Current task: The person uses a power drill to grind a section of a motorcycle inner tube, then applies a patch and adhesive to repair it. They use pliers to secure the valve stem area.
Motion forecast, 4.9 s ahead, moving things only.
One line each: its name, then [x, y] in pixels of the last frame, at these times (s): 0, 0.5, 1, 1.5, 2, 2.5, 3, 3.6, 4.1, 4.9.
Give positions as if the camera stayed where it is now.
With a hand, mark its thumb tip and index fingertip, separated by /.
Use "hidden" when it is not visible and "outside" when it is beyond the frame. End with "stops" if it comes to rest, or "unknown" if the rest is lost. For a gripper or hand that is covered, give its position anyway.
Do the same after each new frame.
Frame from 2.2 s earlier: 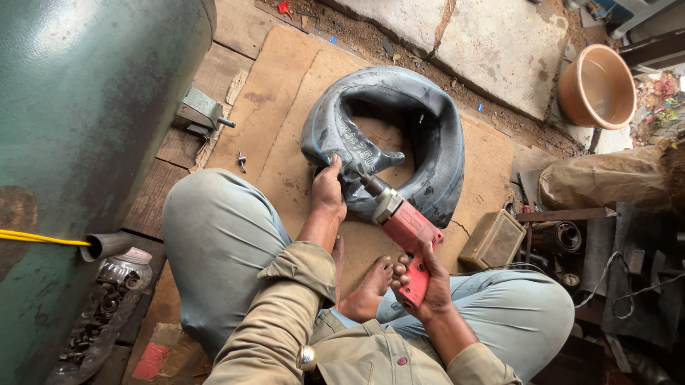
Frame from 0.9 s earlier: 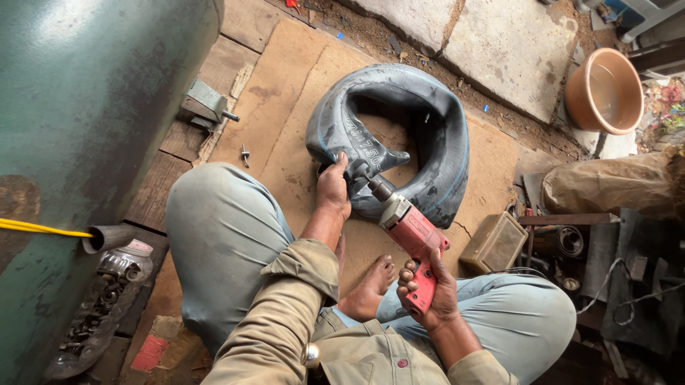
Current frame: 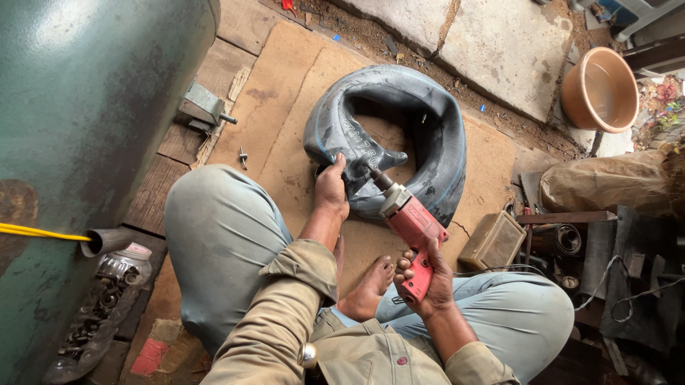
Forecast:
red power drill: [412, 222] [407, 224] [409, 226] [407, 226] [407, 229] [410, 235] [409, 232] [409, 233] [405, 228] [472, 241]
grey rubber inner tube: [386, 142] [386, 142] [383, 144] [384, 144] [384, 146] [383, 147] [385, 146] [386, 145] [385, 144] [414, 120]
left hand: [339, 153]/[352, 153] [337, 152]/[351, 153] [334, 152]/[347, 151] [337, 152]/[349, 151] [335, 153]/[349, 152] [335, 154]/[350, 155] [335, 152]/[350, 154] [337, 153]/[352, 154] [337, 153]/[351, 155] [348, 135]/[359, 140]
right hand: [438, 240]/[412, 254] [434, 240]/[408, 255] [435, 240]/[410, 255] [434, 241]/[408, 255] [434, 245]/[408, 261] [437, 251]/[410, 265] [437, 250]/[407, 263] [437, 249]/[409, 263] [432, 246]/[406, 260] [505, 239]/[473, 245]

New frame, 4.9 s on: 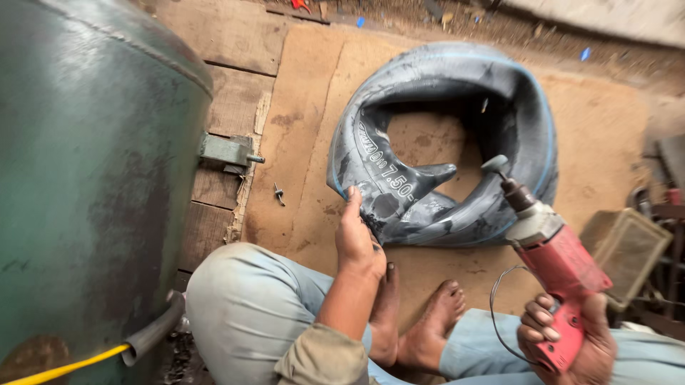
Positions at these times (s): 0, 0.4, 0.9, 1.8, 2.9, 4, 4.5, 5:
red power drill: [557, 265] [567, 258] [584, 280] outside outside stops
grey rubber inner tube: [442, 145] [450, 140] [446, 148] [424, 162] [433, 167] [456, 155] [451, 141] [452, 155]
silver and red adhesive tube: hidden hidden hidden hidden hidden [605, 257] outside [491, 233]
yellowish plastic toolbox with lid: [625, 257] [625, 257] [625, 257] [625, 257] [614, 268] [632, 247] stops
left hand: [351, 188]/[372, 181] [354, 167]/[378, 159] [346, 185]/[367, 174] [353, 202]/[373, 181] [364, 202]/[371, 189] [369, 194]/[382, 184] [338, 199]/[361, 190] [302, 245]/[276, 217]
right hand: [602, 298]/[549, 305] [611, 297]/[560, 300] [632, 325]/[569, 320] outside [624, 285]/[619, 289] [594, 274]/[600, 281] outside [517, 228]/[508, 217]

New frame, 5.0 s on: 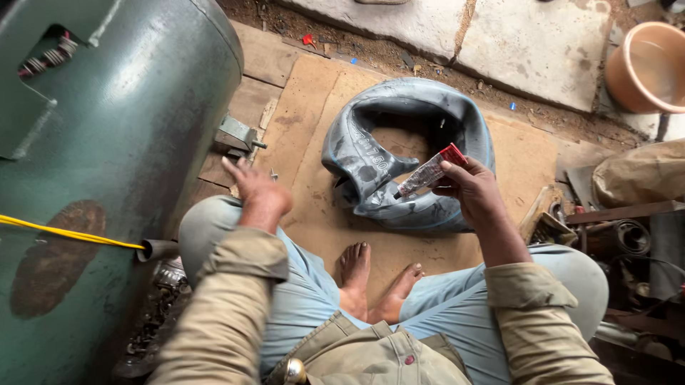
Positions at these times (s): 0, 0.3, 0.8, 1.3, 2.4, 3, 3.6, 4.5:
silver and red adhesive tube: [430, 171] [415, 176] [410, 187] [411, 177] [402, 178] [403, 165] [388, 159] [384, 162]
left hand: [287, 197]/[268, 175] [364, 250]/[346, 246] [382, 201]/[377, 201] [378, 172]/[382, 187] [367, 166]/[373, 188] [331, 162]/[339, 180] [338, 168]/[346, 185] [339, 168]/[347, 184]
right hand: [446, 163]/[441, 160] [433, 172]/[429, 171] [430, 181]/[424, 180] [434, 175]/[424, 176] [423, 176]/[414, 178] [423, 161]/[416, 165] [400, 152]/[403, 153] [397, 153]/[400, 153]

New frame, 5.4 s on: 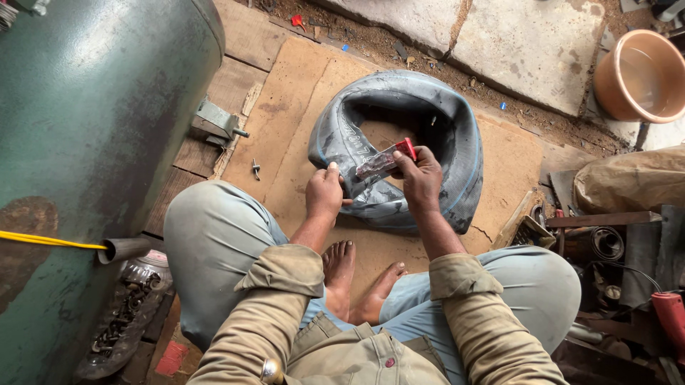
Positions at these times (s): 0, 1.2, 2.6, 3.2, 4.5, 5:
grey rubber inner tube: [396, 150] [401, 151] [409, 156] stops
silver and red adhesive tube: [384, 160] [413, 155] [399, 142] [448, 220] stops
left hand: [334, 162]/[342, 178] [334, 156]/[334, 171] [411, 142]/[403, 134] [464, 234]/[451, 224] [457, 233]/[449, 214] [462, 235]/[455, 217]
right hand: [400, 151]/[402, 153] [433, 154]/[426, 153] [412, 275]/[412, 273] [454, 237]/[459, 242] [511, 254]/[507, 254] [523, 258]/[522, 262]

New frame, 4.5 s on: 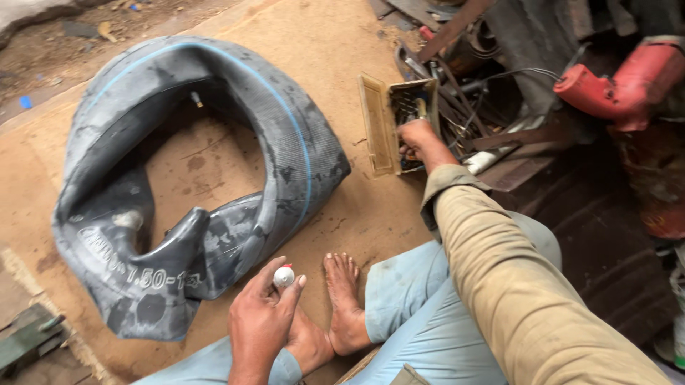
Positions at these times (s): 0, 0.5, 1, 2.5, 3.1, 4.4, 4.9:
silver and red adhesive tube: [284, 277] [287, 283] [283, 307] [241, 365] [243, 362] stops
thin metal pick tool: hidden hidden [361, 202] outside outside [267, 340] [259, 357]
left hand: [302, 280]/[281, 258] [307, 285]/[284, 265] [302, 311]/[283, 296] [264, 371]/[242, 356] [265, 367]/[246, 358] stops
right hand: [396, 131]/[393, 134] [407, 130]/[409, 133] [358, 189]/[352, 180] outside/[244, 384] outside/[235, 383] [268, 340]/[261, 324] [254, 363]/[242, 345]

